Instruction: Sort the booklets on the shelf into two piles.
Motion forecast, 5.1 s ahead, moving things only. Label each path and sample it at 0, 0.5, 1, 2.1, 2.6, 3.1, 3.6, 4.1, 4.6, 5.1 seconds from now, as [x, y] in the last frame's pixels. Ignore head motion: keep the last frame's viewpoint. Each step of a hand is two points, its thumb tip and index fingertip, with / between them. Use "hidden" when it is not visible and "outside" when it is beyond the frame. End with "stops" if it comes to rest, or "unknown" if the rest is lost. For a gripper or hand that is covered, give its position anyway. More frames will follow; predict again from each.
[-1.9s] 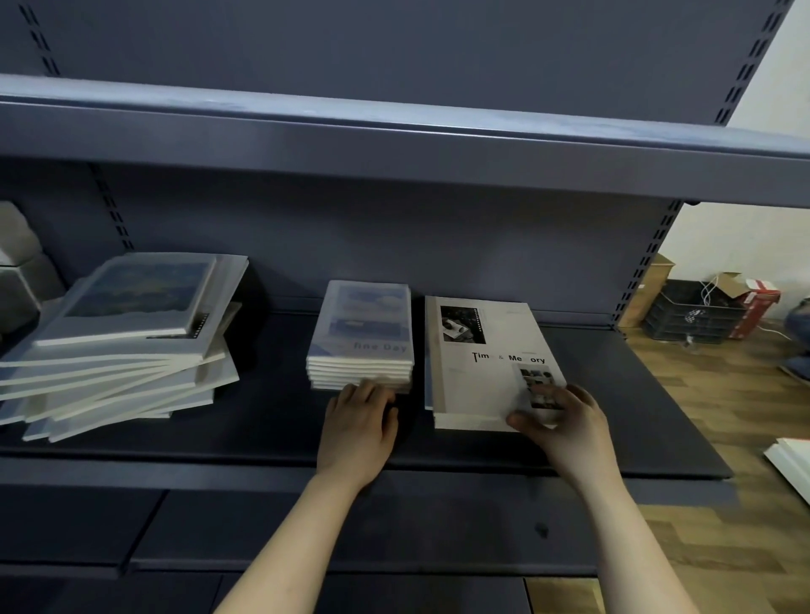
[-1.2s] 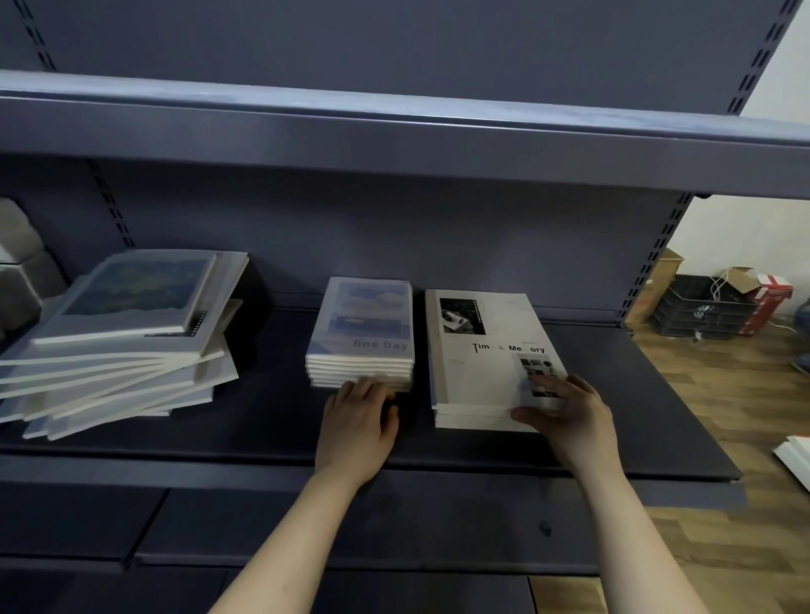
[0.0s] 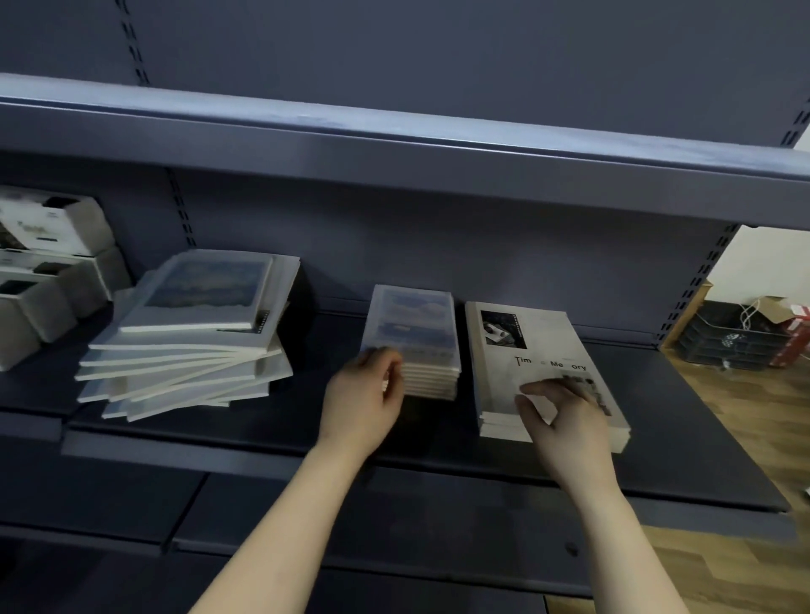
small booklet with blue and yellow cloud painting: [204, 290] [206, 286] [207, 280] [423, 342] [413, 333] [408, 317] stops
large white Time & Memory booklet with POST logo: [209, 334] [209, 334] [209, 334] [209, 334] [209, 334] [209, 334] [209, 334] [204, 299] [216, 296] [319, 282]
left hand: [397, 374]/[400, 366] [172, 290]/[143, 295] [193, 296]/[165, 303] [339, 366]/[344, 371] [340, 388]/[346, 380] [342, 388]/[349, 376] [341, 394]/[356, 382] [194, 310]/[179, 318] [171, 301]/[141, 306] [251, 302]/[245, 289]
right hand: [519, 401]/[520, 393] [397, 415]/[390, 412] [388, 426]/[381, 420] [464, 367]/[470, 358] [421, 377]/[445, 354] [412, 361]/[433, 345] [414, 366]/[436, 344] [400, 402]/[398, 404] [382, 410]/[379, 412] [382, 358]/[377, 367]

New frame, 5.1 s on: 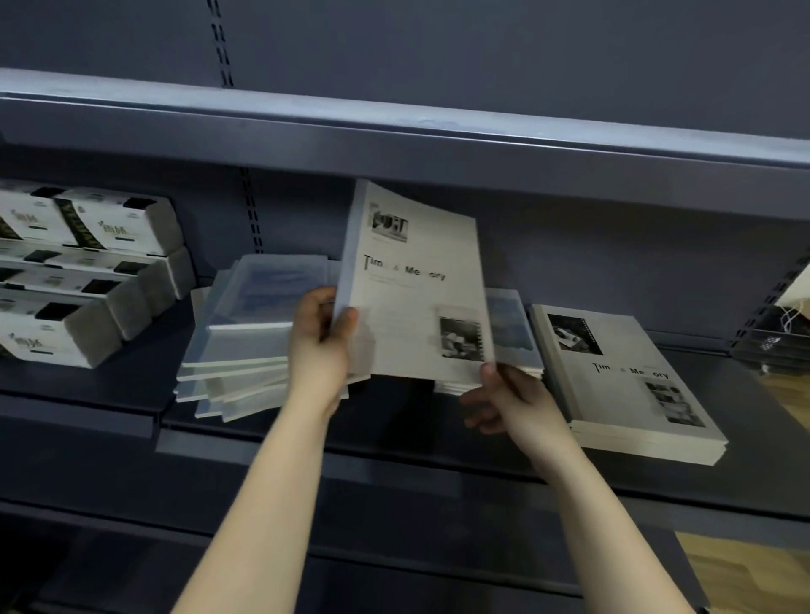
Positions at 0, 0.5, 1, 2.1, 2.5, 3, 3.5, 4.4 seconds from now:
large white Time & Memory booklet with POST logo: [415, 286] [594, 349] [644, 390] [617, 365] stops
small lavender Want to do booklet: [268, 290] [268, 290] [268, 290] [268, 290] [268, 290] [278, 289] [281, 289] [476, 322]
left hand: [348, 306]/[343, 293] [503, 376]/[510, 383] [514, 418]/[514, 412] [510, 419]/[514, 409] [458, 378]/[462, 361] [276, 315]/[252, 301] [281, 309]/[242, 303] [442, 343]/[430, 326]
right hand: [481, 364]/[472, 373] [664, 395]/[655, 389] [713, 425]/[732, 406] [651, 433]/[668, 398] [608, 402]/[603, 386] [493, 404]/[487, 395] [469, 399]/[464, 396] [526, 365]/[522, 345]

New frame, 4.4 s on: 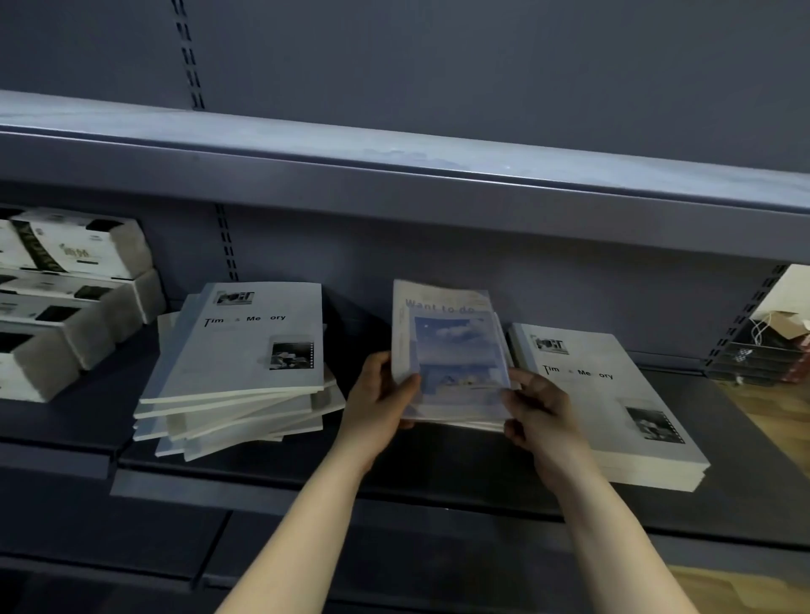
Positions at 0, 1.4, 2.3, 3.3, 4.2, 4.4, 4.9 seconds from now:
small lavender Want to do booklet: [451, 353] [463, 344] [473, 348] stops
large white Time & Memory booklet with POST logo: [243, 341] [243, 341] [247, 337] [402, 321] [643, 421] [638, 422] [634, 427]
left hand: [418, 373]/[406, 354] [395, 419]/[398, 408] [240, 354]/[207, 357] [330, 355]/[324, 342] [510, 451]/[509, 446] stops
right hand: [503, 393]/[500, 373] [470, 391]/[484, 366] [487, 450]/[495, 422] [485, 394]/[476, 390] [719, 459]/[710, 445] [710, 459]/[697, 452] [664, 525]/[666, 455]

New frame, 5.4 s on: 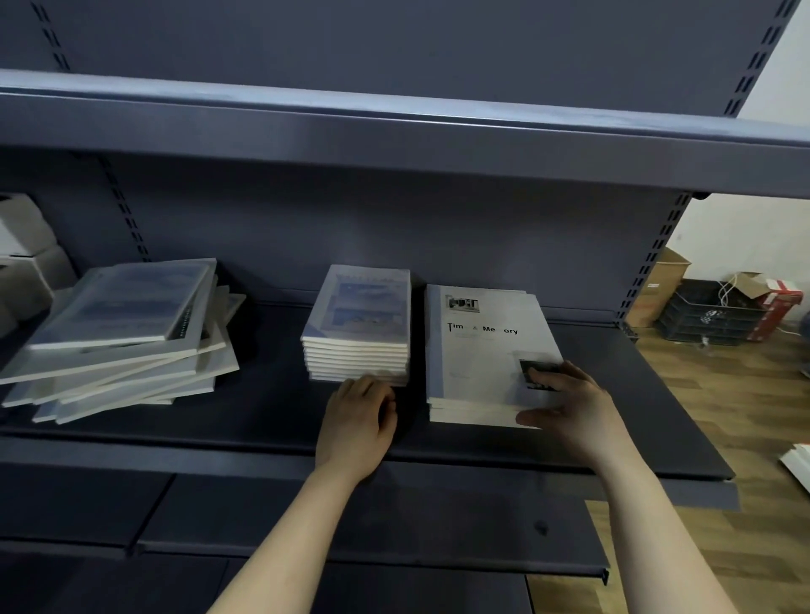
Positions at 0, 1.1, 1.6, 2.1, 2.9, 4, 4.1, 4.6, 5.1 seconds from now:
small lavender One Day booklet: [127, 304] [127, 304] [127, 304] [128, 301] [247, 277] [357, 318] [360, 314] [358, 297] [356, 299]
left hand: [391, 403]/[392, 401] [367, 392]/[375, 377] [160, 317]/[165, 304] [106, 322]/[64, 325] [183, 307]/[185, 302] [282, 385]/[283, 381] [282, 386]/[284, 382] [284, 383]/[287, 377] [280, 389]/[289, 386]
right hand: [520, 419]/[528, 370] [492, 395]/[488, 385] [361, 415]/[357, 404] [304, 413]/[299, 404] [302, 344]/[301, 339] [365, 359]/[389, 343] [363, 355]/[390, 341] [365, 334]/[382, 329] [367, 345]/[381, 322]

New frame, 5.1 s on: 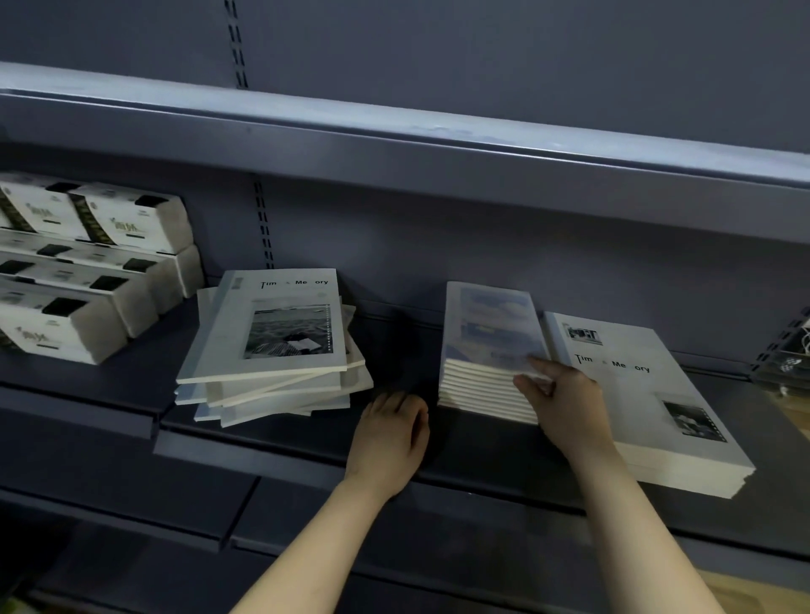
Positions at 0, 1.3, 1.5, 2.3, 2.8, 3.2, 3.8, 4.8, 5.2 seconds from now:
large white Time & Memory booklet with sea photo: [270, 323] [287, 306] [308, 297] [602, 365] [679, 405] [666, 403] [644, 384] stops
left hand: [424, 416]/[427, 412] [232, 323]/[214, 304] [251, 329]/[237, 307] [535, 400]/[522, 366] [554, 437]/[544, 432] [544, 439]/[533, 441] [532, 447]/[530, 445] [483, 446]/[494, 429] [302, 361]/[286, 345]
right hand: [516, 380]/[526, 357] [493, 457]/[492, 448] [495, 458]/[492, 449] [679, 448]/[673, 419] [785, 455]/[765, 432] [713, 467]/[725, 440] [674, 449]/[691, 412] [579, 449]/[570, 431] [477, 457]/[481, 443]

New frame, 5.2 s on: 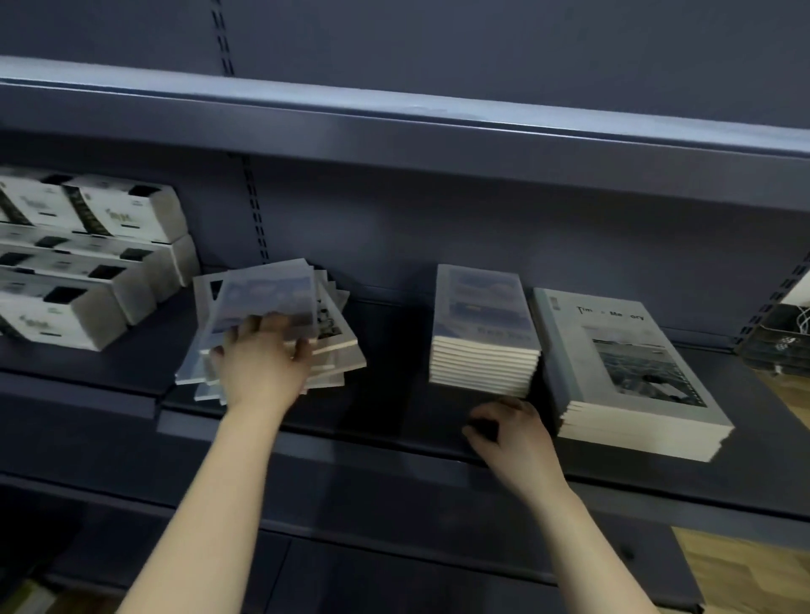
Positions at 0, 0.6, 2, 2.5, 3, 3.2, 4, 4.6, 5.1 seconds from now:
small booklet with purple sunset picture: [263, 304] [267, 305] [497, 324] [487, 312] [485, 304] stops
large white Time & Memory booklet with two photos: [327, 320] [327, 320] [327, 320] [327, 320] [327, 320] [327, 320] [271, 315] [275, 310] [358, 281]
left hand: [296, 341]/[281, 326] [266, 326]/[216, 333] [415, 363]/[419, 372] [418, 364]/[418, 378] [420, 365]/[418, 379] [418, 368]/[417, 381] [249, 327]/[233, 325] [256, 334]/[203, 321] [316, 315]/[295, 296]
right hand: [466, 428]/[470, 415] [462, 429]/[471, 416] [538, 350]/[548, 344] [498, 356]/[512, 332] [489, 346]/[506, 322] [491, 353]/[506, 322] [488, 429]/[485, 418] [488, 428]/[484, 417] [494, 389]/[479, 400]

